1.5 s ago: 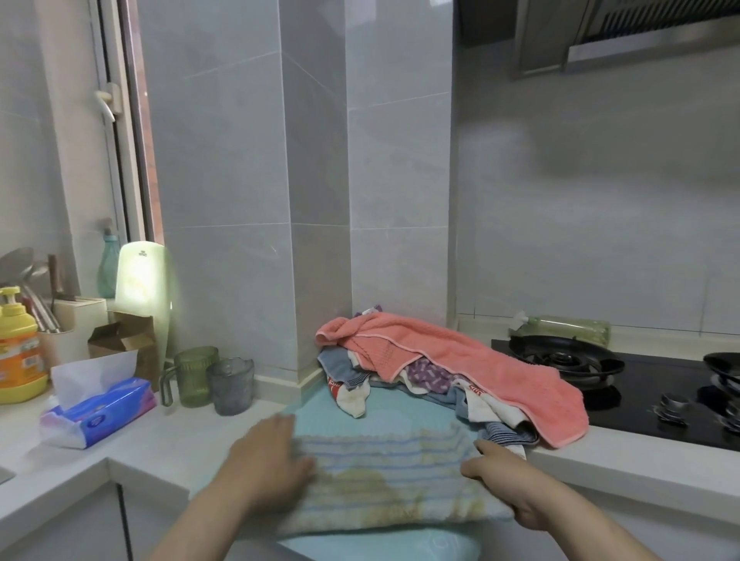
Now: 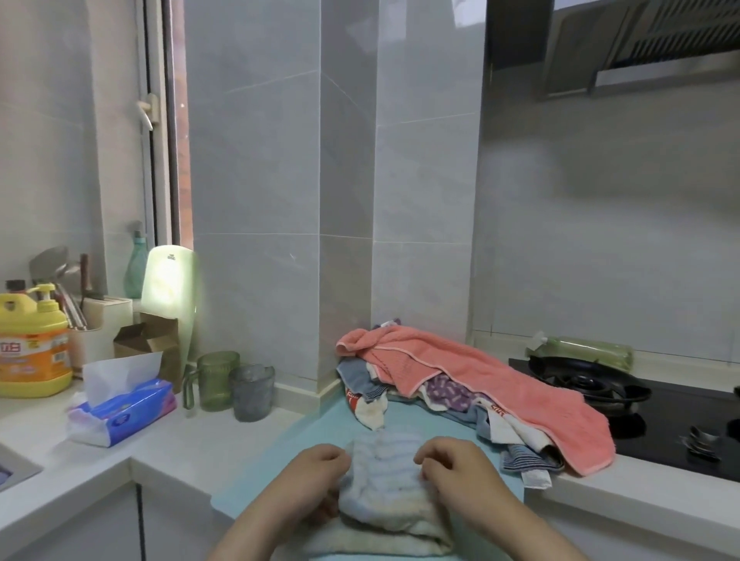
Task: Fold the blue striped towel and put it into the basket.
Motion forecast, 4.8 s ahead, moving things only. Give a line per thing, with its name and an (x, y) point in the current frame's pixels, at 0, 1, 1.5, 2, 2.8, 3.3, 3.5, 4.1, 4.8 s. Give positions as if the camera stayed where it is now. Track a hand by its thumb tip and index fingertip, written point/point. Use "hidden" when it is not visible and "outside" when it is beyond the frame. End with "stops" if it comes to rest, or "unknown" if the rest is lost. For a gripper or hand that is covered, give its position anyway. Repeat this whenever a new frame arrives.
blue striped towel: (387, 492) (347, 492) (365, 493) (349, 469) (389, 476) (391, 487) (390, 491) (393, 505) (411, 515)
left hand: (347, 455)/(352, 469) (283, 509)/(319, 481) (340, 495)/(332, 444) (328, 456)/(319, 418) (358, 464)/(363, 452) (351, 491)/(357, 465) (348, 492)/(353, 473) (339, 488)/(350, 493) (386, 507)/(400, 486)
right hand: (427, 468)/(414, 473) (386, 525)/(367, 503) (400, 487)/(407, 496) (395, 457)/(369, 417) (420, 453)/(418, 434) (440, 491)/(419, 459) (439, 493)/(418, 463) (447, 498)/(427, 453) (448, 486)/(440, 515)

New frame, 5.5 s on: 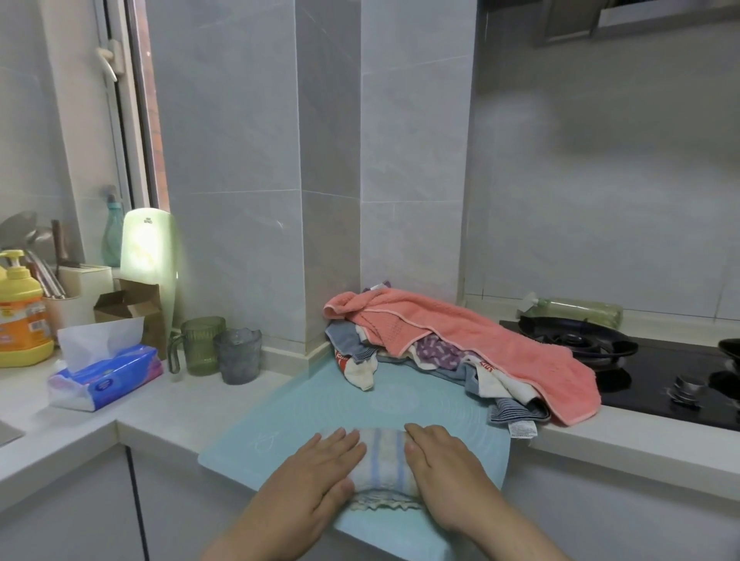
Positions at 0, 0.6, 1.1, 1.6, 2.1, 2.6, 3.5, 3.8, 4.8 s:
blue striped towel: (382, 466) (379, 465) (377, 422) (373, 408) (376, 411) (377, 412) (376, 401) (374, 398) outside
left hand: (352, 483)/(371, 439) (342, 481)/(337, 440) (345, 431)/(340, 416) (346, 398)/(342, 396) (337, 372)/(328, 400) (336, 375)/(325, 403) (340, 379)/(337, 402) (338, 376)/(337, 397) (674, 207)/(682, 217)
right hand: (417, 437)/(402, 426) (406, 476)/(418, 443) (412, 425)/(416, 404) (408, 381)/(407, 391) (416, 379)/(420, 402) (416, 381)/(422, 405) (413, 379)/(409, 387) (408, 369)/(406, 387) outside

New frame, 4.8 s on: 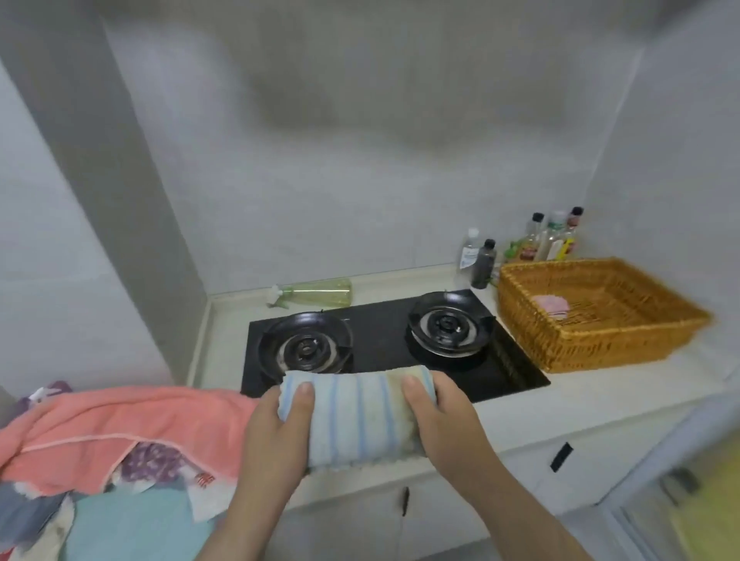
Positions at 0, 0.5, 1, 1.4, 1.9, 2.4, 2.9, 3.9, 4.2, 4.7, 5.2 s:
blue striped towel: (357, 418) (570, 356) (581, 304) (576, 276) (600, 284) (574, 324) (560, 326) (572, 319) (570, 321) (561, 333) (578, 314)
left hand: (305, 382)/(312, 394) (518, 314)/(515, 327) (540, 275)/(541, 286) (541, 253)/(541, 265) (579, 279)/(576, 280) (553, 319)/(540, 319) (543, 323)/(521, 315) (553, 303)/(532, 289) (558, 301)/(531, 291) (547, 314)/(524, 311) (565, 292)/(554, 292)
right hand: (409, 378)/(406, 392) (622, 330)/(611, 343) (620, 282)/(609, 299) (605, 259)/(597, 267) (631, 284)/(607, 275) (598, 320)/(593, 316) (575, 321)/(575, 318) (575, 310)/(562, 289) (573, 315)/(557, 296) (565, 324)/(555, 313) (589, 294)/(575, 291)

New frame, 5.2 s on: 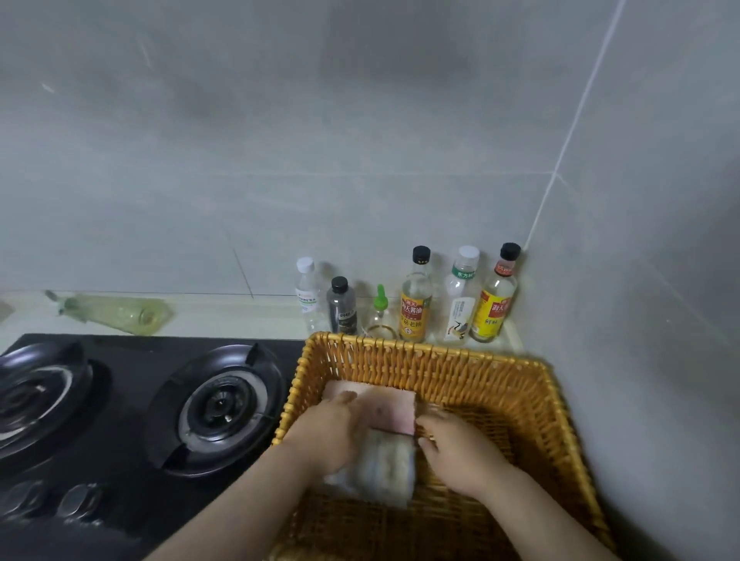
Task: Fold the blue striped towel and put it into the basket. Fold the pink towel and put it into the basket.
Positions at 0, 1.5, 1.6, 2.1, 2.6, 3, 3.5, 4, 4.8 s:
right hand: (416, 432)/(407, 413) outside outside outside outside outside outside outside outside

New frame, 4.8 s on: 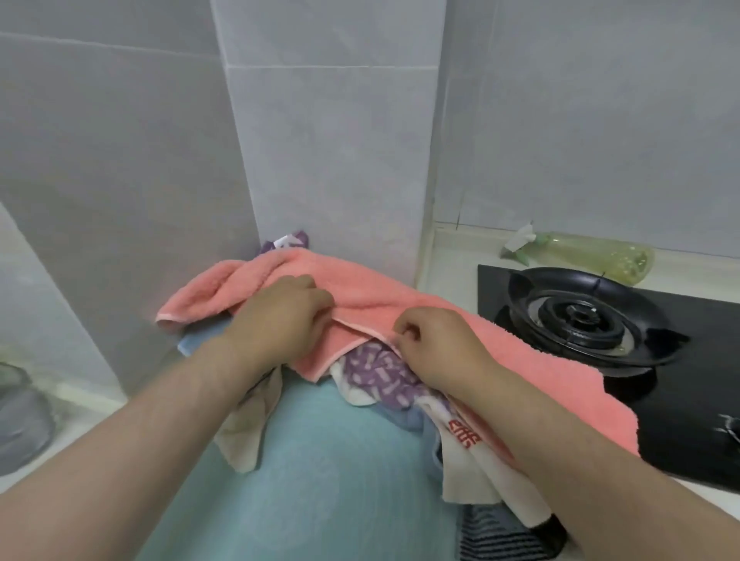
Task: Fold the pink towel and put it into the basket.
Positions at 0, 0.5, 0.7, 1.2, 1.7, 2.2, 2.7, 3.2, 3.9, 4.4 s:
large coral pink towel: (387, 307) (437, 381) (431, 435) (306, 514) (300, 498) (320, 487) (313, 510) outside outside hidden
left hand: (332, 310)/(328, 317) (253, 345)/(293, 416) (238, 445)/(275, 436) outside/(145, 530) outside/(151, 557) (67, 556)/(104, 538) unknown
right hand: (403, 334)/(394, 341) (317, 431)/(309, 452) outside (350, 548)/outside (342, 493)/(361, 517) (371, 413)/(391, 459) (566, 385)/(540, 368) unknown

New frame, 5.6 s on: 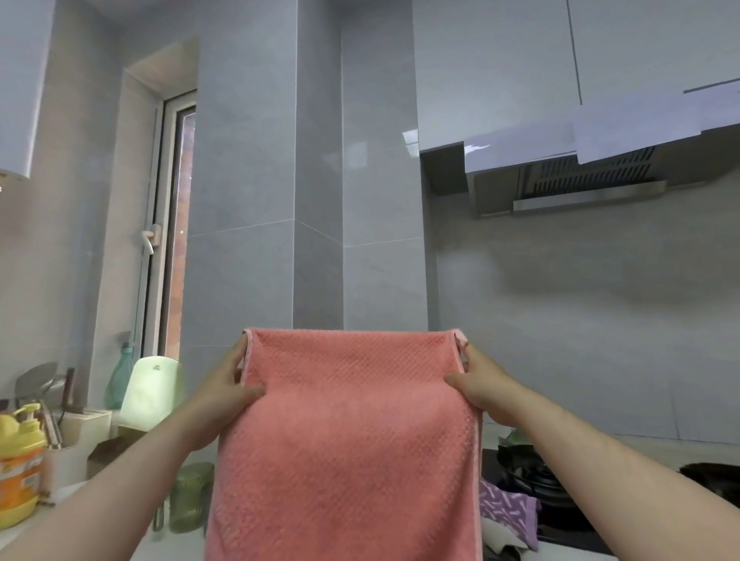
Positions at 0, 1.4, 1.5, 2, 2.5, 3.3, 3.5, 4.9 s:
large coral pink towel: (349, 442) outside outside outside outside outside outside outside
left hand: (265, 392)/(257, 329) outside/(298, 560) outside outside outside outside outside outside
right hand: (447, 376)/(440, 346) outside outside outside outside outside outside outside

